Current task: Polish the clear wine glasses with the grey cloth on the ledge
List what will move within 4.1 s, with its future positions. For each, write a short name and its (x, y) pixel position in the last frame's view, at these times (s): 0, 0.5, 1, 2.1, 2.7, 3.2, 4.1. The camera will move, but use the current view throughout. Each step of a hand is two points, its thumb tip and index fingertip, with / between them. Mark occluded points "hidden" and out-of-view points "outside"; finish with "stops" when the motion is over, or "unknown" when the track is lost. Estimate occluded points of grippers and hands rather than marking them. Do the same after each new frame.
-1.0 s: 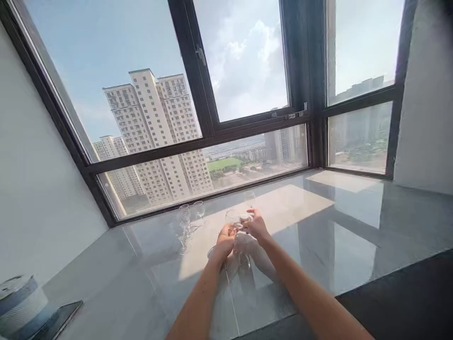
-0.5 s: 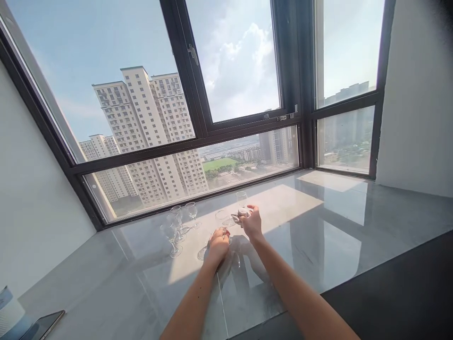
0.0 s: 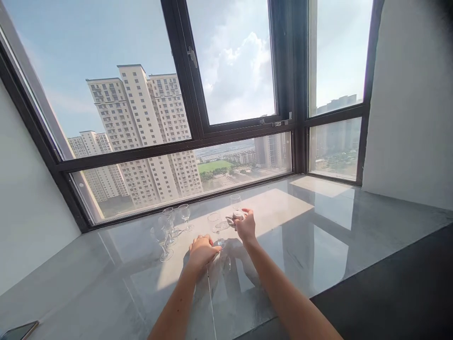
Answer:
grey cloth: (236, 218) (247, 208) (263, 203) (231, 216) (223, 221) (219, 230) (216, 253)
clear wine glass: (214, 225) (225, 225) (241, 214) hidden hidden (240, 213) (240, 213)
large clear wine glass: (159, 237) (159, 237) (159, 237) (159, 237) (159, 237) (159, 237) (197, 235)
left hand: (219, 247)/(213, 247) (240, 256)/(237, 242) (253, 240)/(251, 228) unknown
right hand: (237, 221)/(242, 211) (246, 211)/(255, 204) (262, 203)/(274, 199) (234, 219)/(237, 205) (227, 226)/(227, 211) (223, 232)/(220, 219) (224, 259)/(215, 245)

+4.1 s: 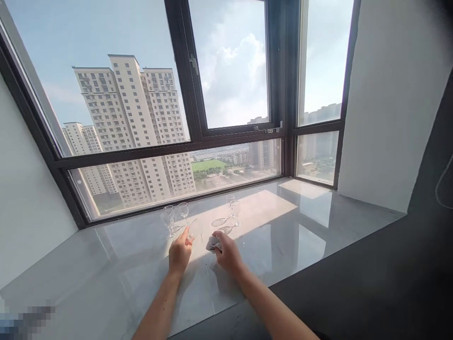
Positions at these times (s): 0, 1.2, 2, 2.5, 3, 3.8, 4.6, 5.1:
grey cloth: (213, 244) (216, 235) (213, 237) (227, 220) (251, 214) (257, 210) (254, 214) (192, 234)
large clear wine glass: (196, 230) (210, 232) (205, 233) (216, 232) (222, 229) (240, 218) stops
left hand: (189, 239)/(189, 227) (196, 245)/(206, 240) (197, 238)/(201, 240) (205, 240)/(209, 243) (218, 239)/(220, 243) (245, 230)/(241, 230) (169, 231)/(160, 228) (176, 234)/(175, 232)
right hand: (220, 249)/(213, 237) (223, 241)/(217, 229) (218, 239)/(217, 227) (231, 223)/(227, 214) (253, 214)/(253, 208) (259, 211)/(262, 205) (254, 217)/(262, 210) (198, 238)/(193, 225)

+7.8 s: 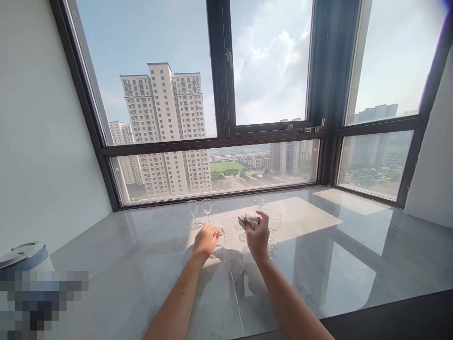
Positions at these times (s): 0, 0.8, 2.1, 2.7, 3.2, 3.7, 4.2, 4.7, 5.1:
grey cloth: (249, 222) (237, 232) (292, 222) (294, 221) (293, 222) (293, 221) (302, 219) (230, 234) (240, 231)
clear wine glass: (232, 232) (229, 235) (235, 219) (242, 206) stops
clear wine glass: (207, 208) (207, 208) (207, 208) (207, 208) (205, 208) (208, 211) (224, 223) (225, 230) (231, 230)
left hand: (217, 233)/(220, 236) (216, 235)/(221, 236) (242, 231)/(240, 228) (238, 215)/(233, 214) (207, 218)/(203, 215) (214, 218)/(213, 224) (228, 233)/(231, 230) (219, 235)/(226, 236) (221, 237)/(229, 240)
right hand: (247, 223)/(253, 213) (236, 231)/(240, 220) (293, 222)/(296, 214) (296, 221)/(299, 213) (295, 223)/(298, 215) (294, 222)/(297, 214) (303, 220)/(309, 213) (239, 240)/(228, 229) (244, 234)/(241, 221)

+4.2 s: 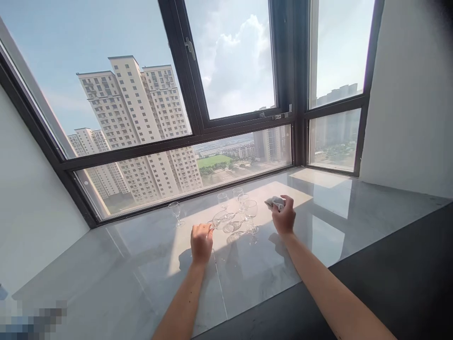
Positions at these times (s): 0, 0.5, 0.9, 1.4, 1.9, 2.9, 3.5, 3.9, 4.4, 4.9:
grey cloth: (275, 203) (211, 230) (221, 225) (220, 228) (218, 228) (225, 222) (214, 232) (256, 202) (265, 205) (266, 205)
clear wine glass: (205, 220) (207, 226) (213, 226) (212, 221) (211, 225) (194, 223) (183, 220) (212, 218) (226, 213) (228, 207)
left hand: (210, 229)/(213, 226) (202, 233)/(210, 232) (205, 234)/(212, 235) (206, 230)/(210, 227) (200, 235)/(206, 233) (207, 221)/(215, 219) (200, 221)/(207, 219) (221, 229)/(221, 229) (233, 233)/(235, 233) (234, 222)/(233, 217)
right hand: (276, 204)/(281, 196) (220, 234)/(208, 226) (225, 227)/(221, 216) (219, 229)/(221, 217) (221, 230)/(219, 219) (223, 223)/(227, 213) (213, 234)/(216, 220) (256, 208)/(260, 198) (268, 206)/(269, 198) (267, 206)/(268, 197)

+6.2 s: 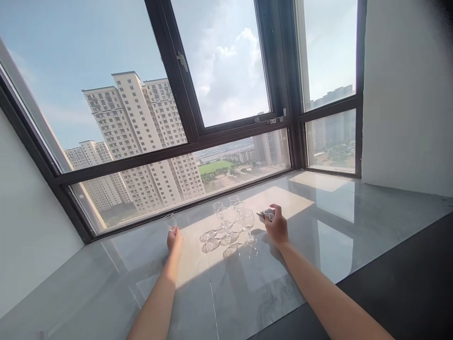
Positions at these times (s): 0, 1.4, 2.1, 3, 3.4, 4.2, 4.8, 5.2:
grey cloth: (266, 215) (219, 237) (222, 236) (225, 232) (216, 243) (224, 232) (214, 246) (210, 250)
clear wine glass: (171, 223) (206, 241) (209, 235) (212, 241) (208, 243) (196, 237) (188, 240) (179, 244)
left hand: (177, 228)/(178, 226) (211, 254)/(217, 257) (209, 245)/(211, 244) (203, 248)/(208, 247) (202, 248)/(208, 252) (211, 242)/(218, 248) (195, 238)/(199, 242) (201, 237)/(205, 238)
right hand: (267, 215)/(269, 207) (222, 239)/(221, 224) (222, 237)/(223, 224) (229, 234)/(225, 223) (216, 248)/(218, 233) (224, 232)/(228, 223) (212, 249)/(216, 236) (209, 253)/(212, 237)

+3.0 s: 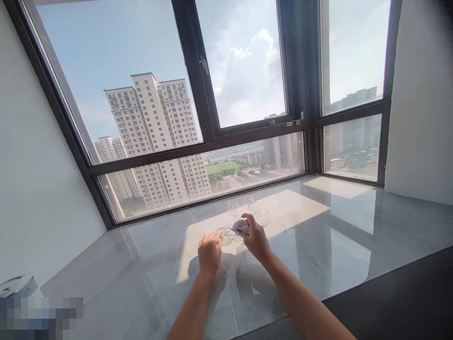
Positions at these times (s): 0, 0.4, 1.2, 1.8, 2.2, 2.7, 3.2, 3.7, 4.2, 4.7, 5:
grey cloth: (241, 227) (233, 236) (240, 226) (230, 239) (227, 242) (280, 201) (284, 212) stops
clear wine glass: (228, 234) (224, 236) (216, 228) (207, 230) (199, 234) (224, 225) (240, 227) (245, 218) stops
left hand: (218, 240)/(223, 240) (218, 240)/(223, 245) (229, 234)/(234, 241) (211, 231)/(216, 234) (217, 229)/(221, 231) (231, 238)/(232, 248) (241, 245)/(243, 243) (248, 236)/(249, 237) (251, 272)/(249, 273) (257, 272)/(249, 275) (262, 271)/(262, 281)
right hand: (244, 230)/(242, 219) (233, 241)/(234, 227) (241, 226)/(244, 219) (228, 241)/(232, 230) (226, 244)/(228, 230) (280, 203)/(287, 197) (286, 212)/(287, 204) stops

